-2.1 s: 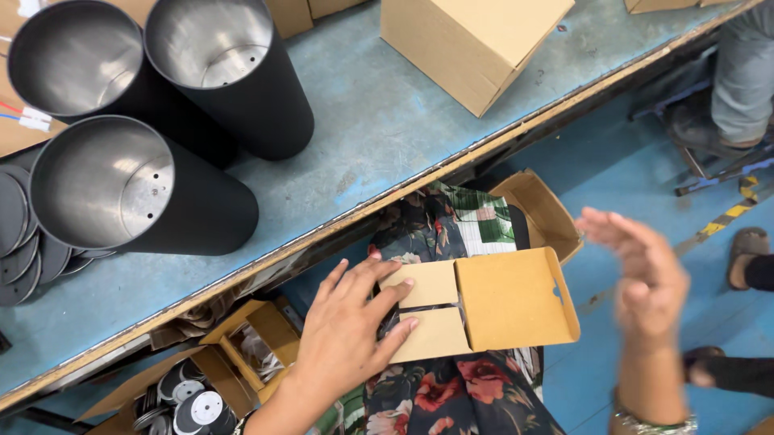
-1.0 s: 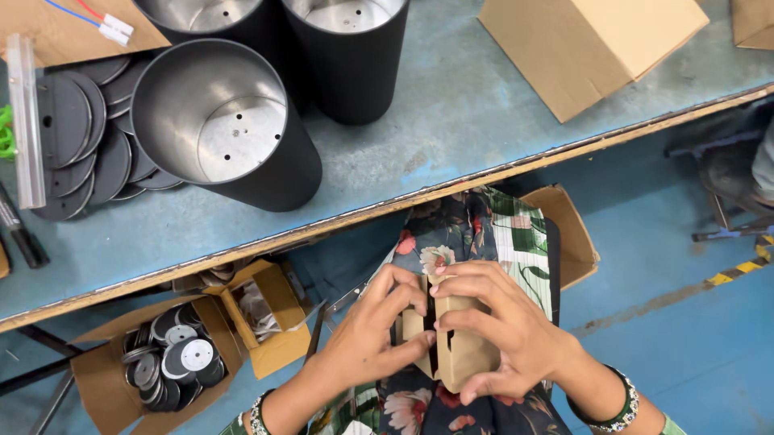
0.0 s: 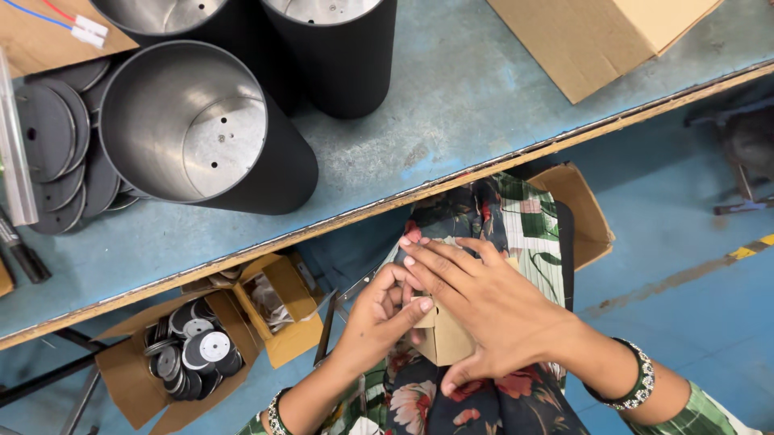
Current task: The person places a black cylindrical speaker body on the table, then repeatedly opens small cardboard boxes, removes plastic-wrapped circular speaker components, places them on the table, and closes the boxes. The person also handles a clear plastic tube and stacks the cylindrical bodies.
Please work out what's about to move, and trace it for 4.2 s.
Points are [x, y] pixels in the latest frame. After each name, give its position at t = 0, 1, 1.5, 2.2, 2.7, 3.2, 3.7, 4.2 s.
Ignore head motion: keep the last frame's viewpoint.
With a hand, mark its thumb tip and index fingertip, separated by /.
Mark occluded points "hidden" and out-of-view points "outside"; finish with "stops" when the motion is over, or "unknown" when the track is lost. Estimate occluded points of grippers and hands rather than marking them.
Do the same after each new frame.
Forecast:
small brown cardboard box: [450, 324] outside outside outside outside outside hidden hidden
small brown cardboard box: hidden outside outside outside outside [522, 267] [533, 321] [469, 318]
left hand: [426, 304]/[419, 288] [423, 226]/[420, 216] [427, 209]/[419, 202] [466, 196]/[465, 188] [476, 192]/[466, 181] [504, 281]/[469, 181] [480, 354]/[486, 267] [453, 304]/[440, 256]
right hand: [445, 385]/[413, 260] outside outside outside outside [555, 332]/[544, 243] [519, 375]/[540, 261] [451, 385]/[464, 264]

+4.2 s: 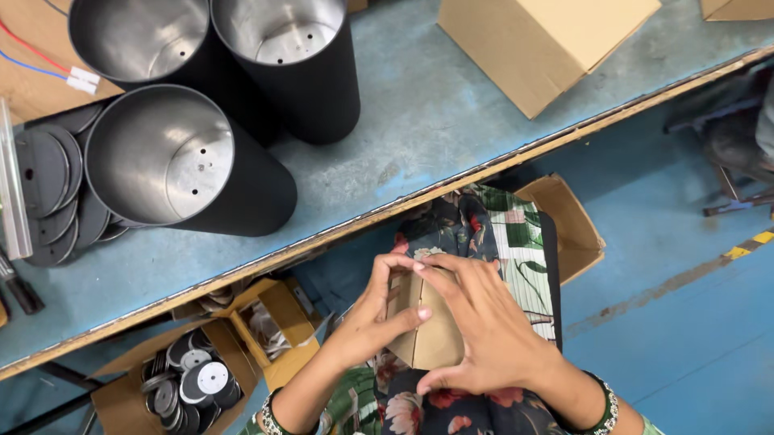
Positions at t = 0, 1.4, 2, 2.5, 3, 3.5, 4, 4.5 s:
small brown cardboard box: [429, 320] [434, 307] [449, 305] [452, 306] [457, 310] [460, 311] [445, 323] [459, 303]
black cylindrical speaker body: hidden hidden hidden hidden hidden hidden [434, 312] [447, 289]
clear plastic bag: hidden hidden hidden hidden hidden hidden [435, 306] [450, 285]
left hand: [423, 310]/[412, 265] [411, 310]/[415, 286] [389, 303]/[386, 285] [383, 311]/[386, 295] [381, 318]/[377, 284] [427, 310]/[446, 275] [425, 246]/[433, 242] [439, 364]/[435, 317]
right hand: [420, 389]/[425, 269] [431, 354]/[430, 288] [518, 365]/[520, 283] [508, 346]/[523, 275] [464, 374]/[474, 258] [452, 360]/[479, 269] [450, 392]/[471, 281] [473, 392]/[481, 258]

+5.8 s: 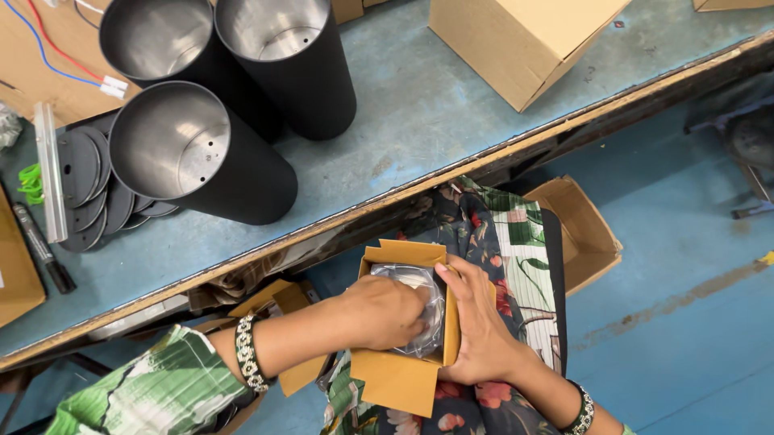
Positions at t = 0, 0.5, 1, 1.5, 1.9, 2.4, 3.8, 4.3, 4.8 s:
small brown cardboard box: [405, 324] [413, 305] [406, 323] [408, 323] [401, 336] [408, 320] [448, 286] [449, 295] [443, 301]
black cylindrical speaker body: [409, 308] [409, 300] [410, 306] [416, 311] [402, 315] [408, 304] [371, 44] stops
clear plastic bag: [414, 308] [410, 297] [399, 319] [408, 317] [406, 331] [409, 318] [438, 288] [467, 295] [446, 305]
left hand: [421, 326]/[412, 310] [418, 395]/[423, 377] [426, 325]/[401, 281] [399, 295]/[421, 299] [416, 359]/[398, 334] [408, 366]/[403, 347] [372, 298]/[422, 162] [440, 304]/[453, 294] [422, 302]/[440, 283]
right hand: [418, 367]/[441, 266] [427, 353]/[450, 252] [414, 365]/[440, 263] [419, 364]/[446, 261] [408, 377]/[425, 268] [415, 371]/[432, 264] [457, 331]/[467, 293] [452, 339]/[475, 258] [441, 340]/[497, 239]

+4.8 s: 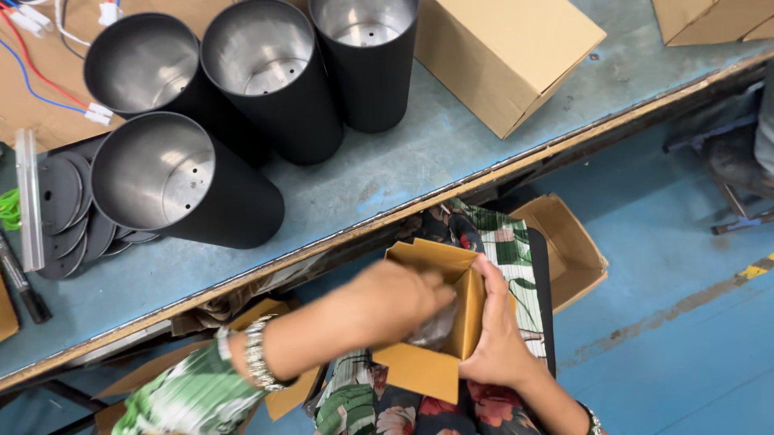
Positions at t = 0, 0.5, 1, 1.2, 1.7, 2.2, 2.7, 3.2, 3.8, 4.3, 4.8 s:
small brown cardboard box: [433, 320] [430, 316] [427, 299] [429, 299] [433, 297] [405, 304] [391, 310] [394, 312] [394, 310] [403, 312] [410, 306]
clear plastic bag: [435, 324] [421, 316] hidden hidden hidden hidden hidden hidden hidden hidden hidden
left hand: [412, 320]/[430, 301] [373, 304]/[376, 284] [404, 331]/[401, 269] [408, 318]/[408, 271] [402, 317]/[404, 272] [394, 314]/[390, 278] [389, 312]/[387, 271] [395, 293]/[404, 281] [399, 294]/[400, 285] [398, 291]/[404, 280] [409, 296]/[404, 282]
right hand: [430, 360]/[486, 260] [441, 353]/[446, 297] [458, 322]/[463, 282] [464, 327]/[470, 275] [617, 343]/[584, 266] [415, 375]/[401, 305] [401, 355]/[393, 262] [397, 350]/[392, 254] [398, 350]/[392, 257] [406, 356]/[397, 259] [402, 356]/[402, 256]

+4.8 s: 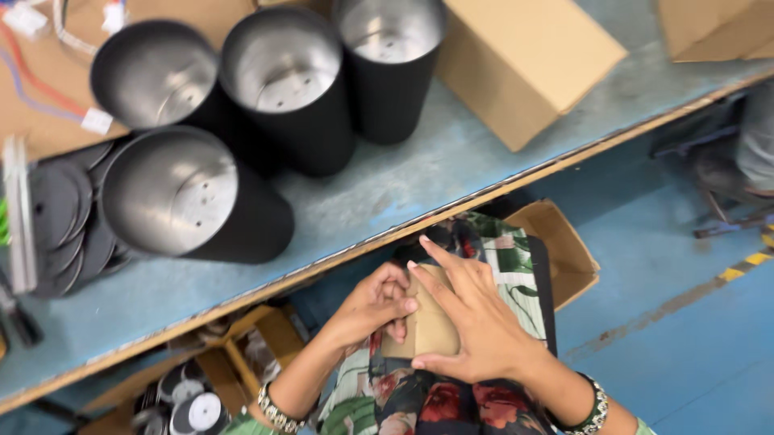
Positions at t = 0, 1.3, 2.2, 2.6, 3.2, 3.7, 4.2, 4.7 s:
small brown cardboard box: [426, 317] outside outside hidden hidden hidden hidden hidden
small brown cardboard box: [526, 66] [526, 66] [567, 130] [511, 309] [444, 340] [430, 337] [430, 333] [431, 328]
left hand: [416, 302]/[410, 287] [421, 224]/[410, 204] [427, 219]/[413, 195] [505, 379]/[525, 305] [426, 385]/[417, 284] [414, 324]/[410, 281] [402, 328]/[407, 301] [408, 340]/[409, 307]
right hand: [414, 366]/[415, 264] [752, 15]/outside [606, 171]/[652, 114] [547, 313]/[560, 255] [448, 391]/[436, 287] [430, 388]/[424, 308] [428, 388]/[419, 311] [433, 382]/[427, 304]

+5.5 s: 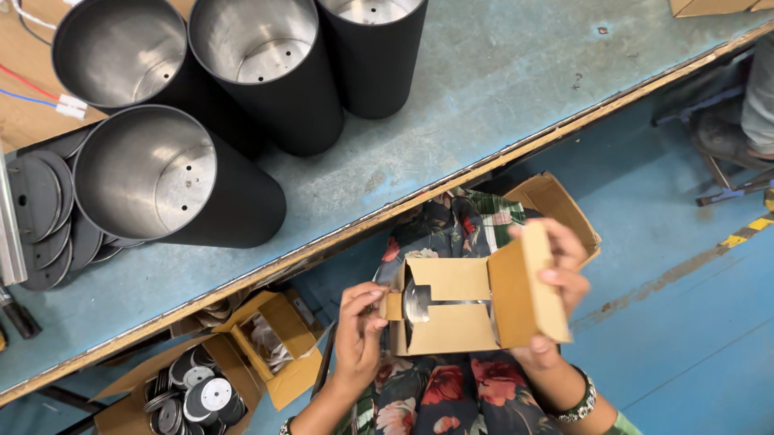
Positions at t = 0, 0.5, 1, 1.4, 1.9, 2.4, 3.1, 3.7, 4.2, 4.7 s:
small brown cardboard box: [457, 304] [460, 312] [436, 311] [443, 312] [444, 330] [436, 342] [437, 338] [447, 335] [412, 346] [406, 353]
plastic-wrapped speaker body: [417, 303] [424, 313] [403, 312] [411, 310] [443, 327] [434, 329] [441, 326] [439, 329] [411, 334] [402, 327]
left hand: [380, 316]/[376, 295] [392, 329]/[397, 310] [390, 344]/[381, 303] [431, 367]/[415, 318] [417, 396]/[432, 372] [421, 269]/[421, 251] [420, 360]/[426, 350] [405, 362]/[404, 351] [392, 347]/[397, 336] [421, 378]/[403, 354]
right hand: [529, 336]/[541, 273] [527, 330]/[545, 266] [461, 364]/[457, 252] [461, 364]/[471, 254] [463, 359]/[471, 255] [456, 377]/[488, 277] [467, 378]/[462, 284] [465, 376]/[474, 285] [435, 388]/[433, 294] [420, 391]/[411, 295]

